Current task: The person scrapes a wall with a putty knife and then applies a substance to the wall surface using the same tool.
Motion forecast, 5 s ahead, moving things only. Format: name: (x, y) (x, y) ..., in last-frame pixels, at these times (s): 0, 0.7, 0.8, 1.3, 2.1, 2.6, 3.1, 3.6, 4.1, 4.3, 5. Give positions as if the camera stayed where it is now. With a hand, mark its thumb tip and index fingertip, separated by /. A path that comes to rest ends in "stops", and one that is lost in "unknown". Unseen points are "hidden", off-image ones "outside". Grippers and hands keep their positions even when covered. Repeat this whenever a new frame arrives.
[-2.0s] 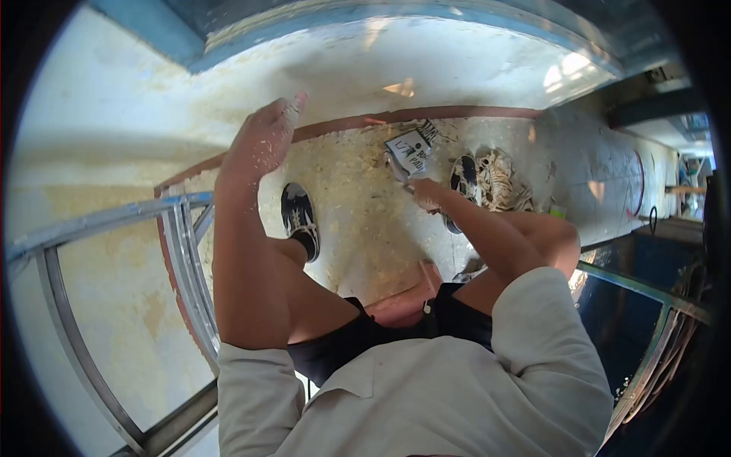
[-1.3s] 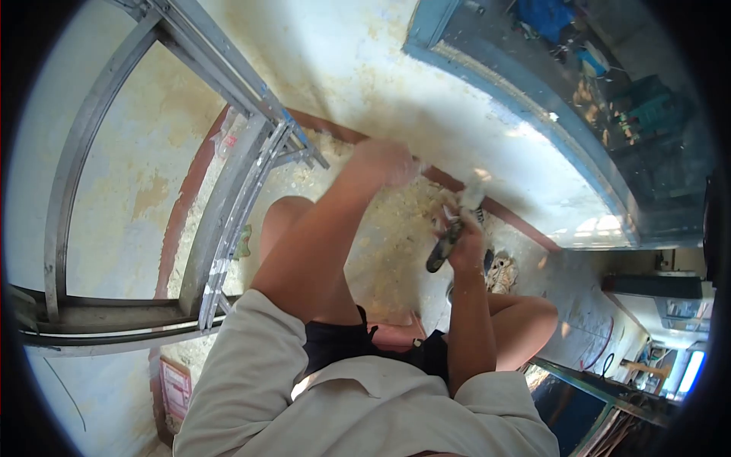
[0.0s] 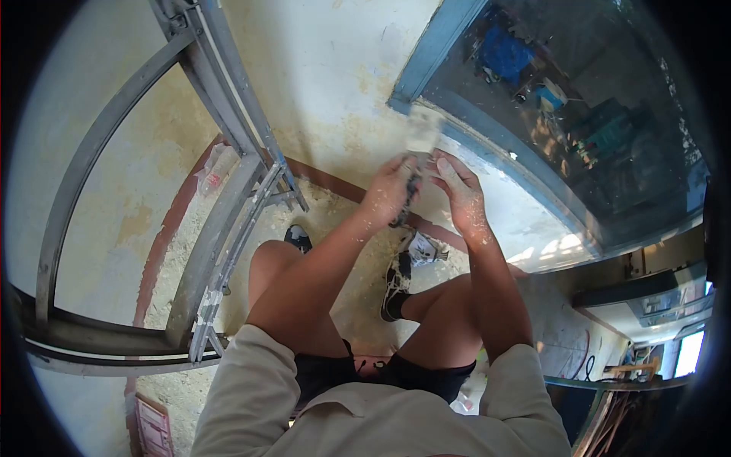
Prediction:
putty knife with black handle: (416, 169) (367, 119) (370, 113) (356, 112) (352, 120) (350, 125) (353, 114) (374, 97) (362, 103) (370, 109) (379, 106)
left hand: (414, 158)/(421, 169) (367, 95)/(372, 121) (368, 87)/(375, 112) (360, 92)/(359, 114) (359, 101)/(356, 124) (353, 100)/(354, 125) (359, 92)/(356, 116) (377, 74)/(376, 103) (370, 78)/(364, 101) (381, 92)/(361, 82) (388, 86)/(370, 70)
right hand: (439, 162)/(427, 160) (387, 164)/(387, 158) (388, 166)/(389, 162) (392, 180)/(392, 172) (397, 182)/(398, 174) (394, 185)/(393, 176) (397, 186)/(396, 177) (400, 186)/(399, 176) (397, 189)/(399, 181) (401, 189)/(401, 180) (404, 190)/(404, 180)

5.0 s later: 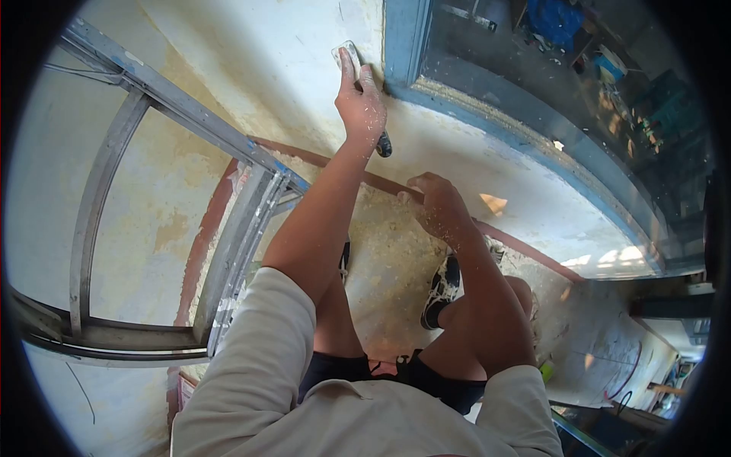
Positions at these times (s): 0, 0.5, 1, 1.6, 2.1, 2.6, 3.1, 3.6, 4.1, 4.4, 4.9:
putty knife with black handle: (364, 98) (366, 103) (375, 104) (356, 85) (374, 99) (381, 105) (377, 114) (375, 123) (368, 120) (364, 122) (361, 117)
left hand: (368, 73)/(347, 58) (371, 76)/(349, 55) (377, 72)/(353, 52) (358, 54)/(333, 39) (372, 63)/(347, 48) (377, 68)/(352, 58) (373, 71)/(345, 58) (382, 100)/(363, 81) (378, 101)/(360, 77) (376, 106)/(362, 80) (374, 105)/(364, 78)
right hand: (409, 198)/(411, 185) (405, 198)/(412, 186) (409, 197)/(411, 184) (415, 199)/(420, 187) (412, 199)/(418, 188) (426, 198)/(433, 186) (424, 193)/(431, 180) (418, 196)/(426, 183) (420, 194)/(424, 181) (416, 197)/(419, 185) (411, 196)/(414, 183)

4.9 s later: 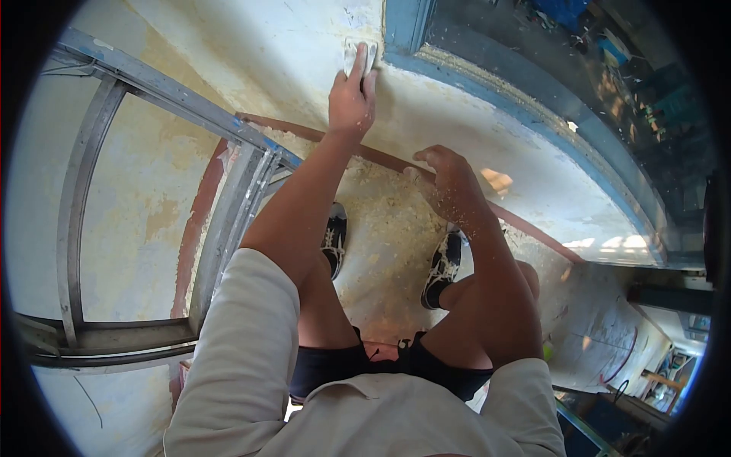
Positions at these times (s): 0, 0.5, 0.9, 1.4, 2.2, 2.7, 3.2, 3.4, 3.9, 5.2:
putty knife with black handle: (359, 87) (359, 76) (356, 110) (364, 107) (364, 118) (373, 119) (370, 116) (372, 113) (373, 109) (338, 71)
left hand: (372, 75)/(361, 45) (374, 67)/(363, 37) (366, 89)/(356, 112) (366, 76)/(370, 93) (367, 83)/(366, 104) (367, 79)/(374, 104) (364, 78)/(372, 106) (364, 80)/(373, 109) (358, 73)/(366, 101) (325, 36)/(344, 70)
right hand: (415, 174)/(418, 159) (413, 175)/(415, 160) (417, 174)/(420, 162) (426, 167)/(428, 155) (418, 169)/(426, 157) (427, 169)/(430, 157) (429, 170)/(432, 158) (425, 167)/(434, 156) (422, 169)/(431, 157) (419, 168)/(420, 154)

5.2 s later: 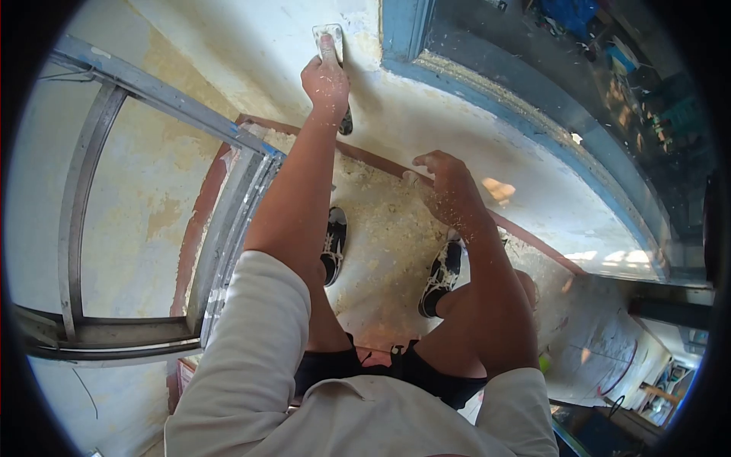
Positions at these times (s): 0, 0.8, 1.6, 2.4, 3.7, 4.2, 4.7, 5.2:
putty knife with black handle: (336, 78) (284, 114) (277, 86) (285, 88) (357, 40) (344, 32) (350, 59) (339, 36)
left hand: (323, 42)/(342, 77) (272, 70)/(283, 97) (254, 54)/(279, 74) (274, 55)/(288, 77) (277, 95)/(285, 100) (243, 110)/(253, 114) (233, 111)/(246, 115) (241, 114)/(254, 118)
right hand: (415, 179)/(417, 164) (420, 186)/(422, 171) (405, 184)/(406, 169) (403, 183)/(406, 169) (340, 64)/(340, 71) (331, 51)/(328, 64) (336, 69)/(340, 80) (333, 64)/(339, 70)

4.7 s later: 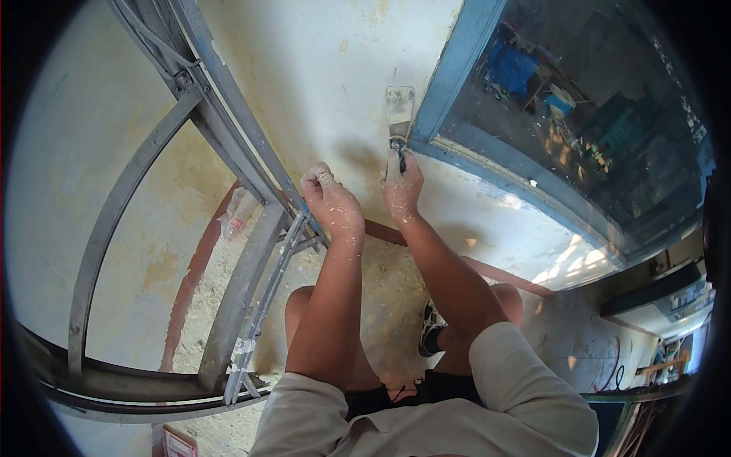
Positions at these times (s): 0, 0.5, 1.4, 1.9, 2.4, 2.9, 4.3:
putty knife with black handle: (399, 138) (393, 120) (397, 151) (406, 131) (410, 118) (405, 152) (413, 238)
left hand: (318, 162)/(325, 168) (325, 166)/(331, 172) (323, 163)/(329, 163) (333, 162)/(340, 167) (346, 166)/(351, 168) (324, 164)/(330, 166) (420, 202)/(397, 195)
right hand: (390, 144)/(388, 153) (389, 140)/(387, 145) (389, 162)/(387, 166) (400, 141)/(391, 148) (400, 136)/(393, 145) (399, 158)/(391, 165) (406, 231)/(403, 230)

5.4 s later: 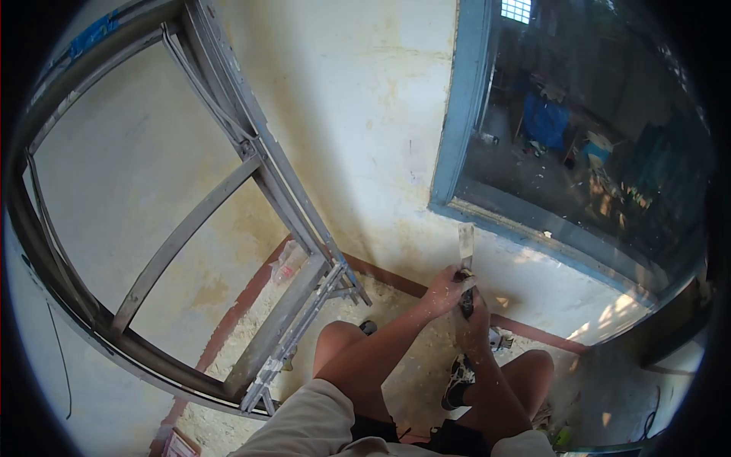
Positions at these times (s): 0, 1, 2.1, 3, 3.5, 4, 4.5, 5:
putty knife with black handle: (466, 271) (388, 111) (443, 79) (438, 137) (417, 321) (473, 330) (528, 304) (526, 267)
left hand: (475, 279)/(471, 274) (399, 102)/(399, 77) (461, 69)/(451, 48) (450, 129)/(438, 104) (426, 324)/(413, 322) (476, 330)/(471, 326) (479, 288)/(473, 287) (477, 318)/(469, 300)
right hand: (457, 302)/(469, 284) (494, 302)/(502, 290) (492, 309)/(499, 298) (497, 312)/(505, 301) (483, 325)/(487, 316) (467, 342)/(475, 325) (528, 299)/(526, 299) (514, 258)/(521, 260)

